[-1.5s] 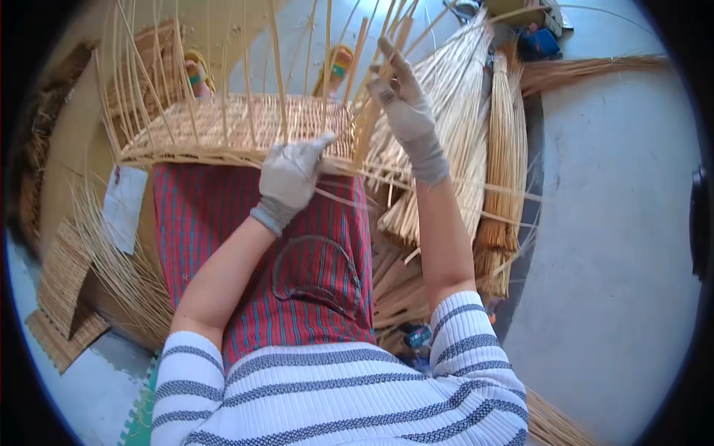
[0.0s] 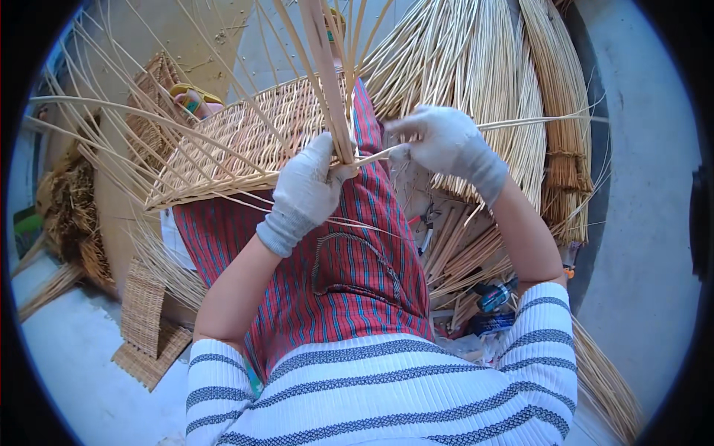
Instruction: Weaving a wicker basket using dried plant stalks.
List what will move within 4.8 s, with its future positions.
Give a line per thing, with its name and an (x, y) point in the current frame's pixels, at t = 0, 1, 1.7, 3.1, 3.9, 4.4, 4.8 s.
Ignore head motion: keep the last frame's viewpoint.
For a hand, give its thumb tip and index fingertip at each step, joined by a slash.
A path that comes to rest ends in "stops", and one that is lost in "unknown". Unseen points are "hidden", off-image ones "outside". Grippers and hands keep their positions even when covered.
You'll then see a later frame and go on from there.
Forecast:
partly woven wicker basket: (254, 143) (241, 176) (216, 127) (231, 123) (233, 122) (215, 131) (227, 123)
left hand: (352, 166)/(343, 151) (313, 280)/(293, 270) (210, 162)/(204, 156) (209, 169)/(215, 159) (218, 154)/(225, 153) (215, 152)/(219, 149) (215, 157)/(217, 156)
right hand: (398, 155)/(396, 127) (386, 175)/(379, 157) (235, 149)/(214, 111) (269, 176)/(277, 164) (153, 111)/(124, 91) (230, 145)/(201, 116) (228, 174)/(192, 134)

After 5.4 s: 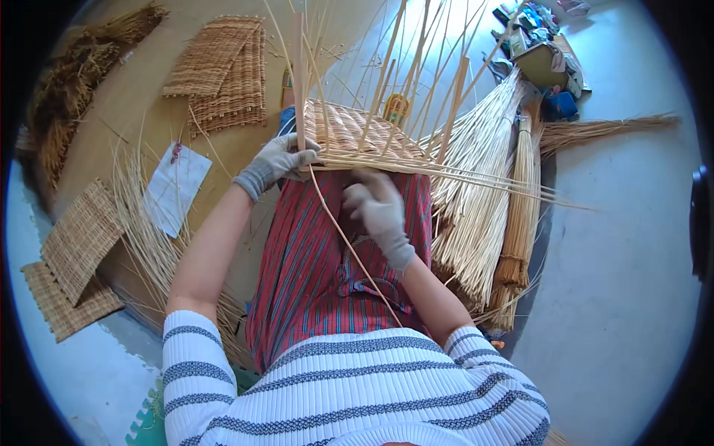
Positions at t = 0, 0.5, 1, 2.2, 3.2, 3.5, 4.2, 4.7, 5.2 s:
partly woven wicker basket: (357, 136) (362, 139) (349, 136) (349, 140) (357, 140) (341, 144) (356, 141) stops
left hand: (316, 152)/(315, 150) (317, 148)/(312, 150) (330, 147)/(321, 150) (342, 162)/(347, 152) (353, 168)/(350, 145) (337, 163)/(347, 147) (363, 166)/(371, 152) (363, 159)/(374, 146) (378, 156)/(371, 149)
right hand: (361, 182)/(365, 165) (326, 110)/(315, 72) (377, 137)/(373, 116) (364, 155)/(355, 165) (389, 142)/(388, 135) (370, 136)/(375, 138) (399, 173)/(391, 171) (421, 129)/(421, 117) (427, 157)/(429, 142)

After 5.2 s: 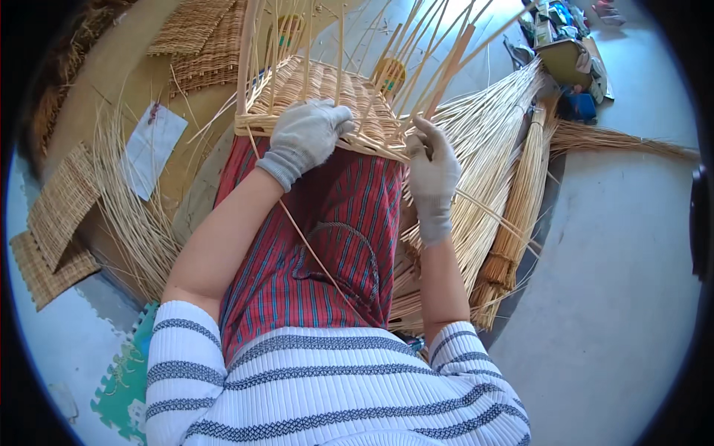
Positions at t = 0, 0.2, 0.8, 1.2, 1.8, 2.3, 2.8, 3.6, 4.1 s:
partly woven wicker basket: (324, 100) (314, 98) (314, 104) (322, 101) (315, 100) (315, 106) (327, 102) (339, 106) (339, 101)
left hand: (348, 125)/(342, 116) (355, 140)/(369, 108) (351, 138)/(354, 127) (353, 131)/(358, 121) (370, 148)/(385, 124) (362, 154)/(373, 137) (370, 168)/(379, 116) (373, 160)/(380, 133) (389, 158)/(390, 140)
right hand: (408, 131)/(414, 114) (390, 65)/(384, 57) (374, 122)/(372, 122) (423, 53)/(471, 13) (375, 11)/(375, 8) (389, 48)/(388, 41) (412, 75)/(440, 35) (388, 166)/(400, 152) (408, 164)/(398, 154)

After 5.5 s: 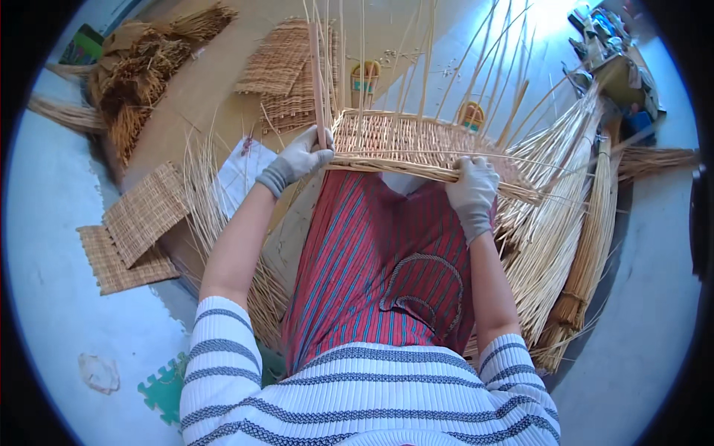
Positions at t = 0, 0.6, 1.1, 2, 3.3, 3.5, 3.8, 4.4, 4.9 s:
partly woven wicker basket: (418, 147) (451, 154) (431, 147) (438, 147) (425, 142) (413, 142) (422, 146) (408, 140) (411, 145)
left hand: (335, 156)/(333, 146) (353, 157)/(350, 151) (356, 160)/(345, 155) (374, 152)/(347, 157) (370, 153)/(384, 124) (368, 153)/(372, 131) (383, 148)/(386, 135) (377, 165)/(382, 149) (395, 164)/(398, 155)
right hand: (449, 180)/(458, 162) (350, 87)/(341, 48) (365, 173)/(360, 133) (400, 92)/(401, 58) (391, 156)/(386, 133) (405, 160)/(406, 151) (408, 81)/(402, 48) (407, 141)/(410, 136) (398, 111)/(390, 126)

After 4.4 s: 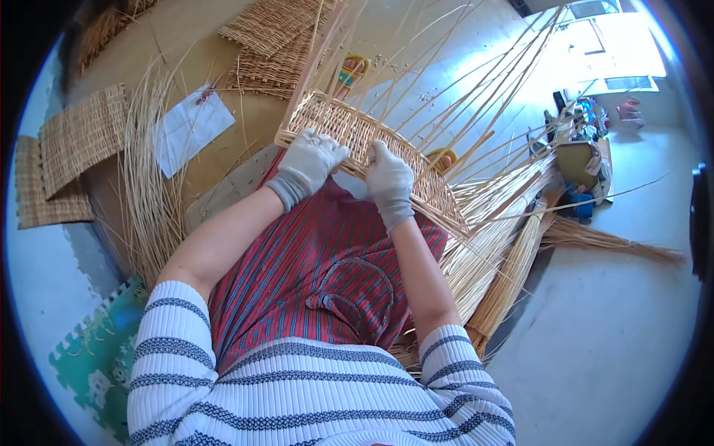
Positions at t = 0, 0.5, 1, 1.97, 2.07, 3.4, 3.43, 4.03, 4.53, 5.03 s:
partly woven wicker basket: (374, 151) (372, 155) (370, 154) (372, 156) (371, 156) (385, 164) (385, 164) (387, 166) (373, 163) (365, 158)
left hand: (334, 164)/(344, 151) (350, 169)/(356, 161) (342, 162)/(365, 150) (365, 181)/(375, 178) (363, 172)/(378, 166) (386, 196)/(400, 177) (385, 199)/(402, 179) (393, 208)/(412, 201) (378, 201)/(394, 197) (388, 217)/(402, 210)
right hand: (373, 152)/(376, 147) (372, 119)/(358, 130) (402, 168)/(409, 154) (403, 132)/(397, 140) (384, 192)/(377, 192) (452, 172)/(470, 159) (448, 160)/(467, 142) (428, 139)/(421, 148) (442, 215)/(451, 205) (423, 134)/(429, 134)

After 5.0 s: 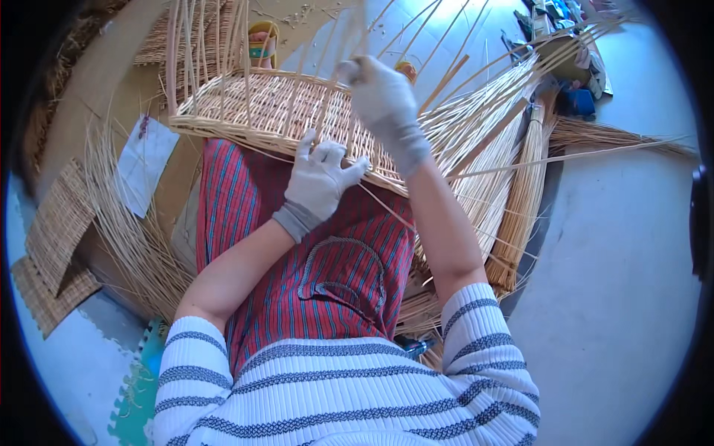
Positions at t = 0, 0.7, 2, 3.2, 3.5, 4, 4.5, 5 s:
partly woven wicker basket: (296, 120) (317, 126) (319, 129) (349, 135) (348, 140) (360, 142) (363, 143) (342, 132)
left hand: (348, 173)/(362, 160) (365, 175)/(377, 170) (386, 185)/(405, 173) (391, 189)/(407, 163) (376, 189)/(403, 168) (437, 182)/(424, 174) (415, 197)/(417, 182) (419, 191)/(415, 179)
right hand: (351, 67)/(362, 64) (442, 204)/(462, 185) (417, 84)/(406, 90) (442, 150)/(488, 124) (403, 202)/(429, 186) (423, 200)/(425, 189) (424, 207)/(416, 198) (424, 179)/(447, 154)

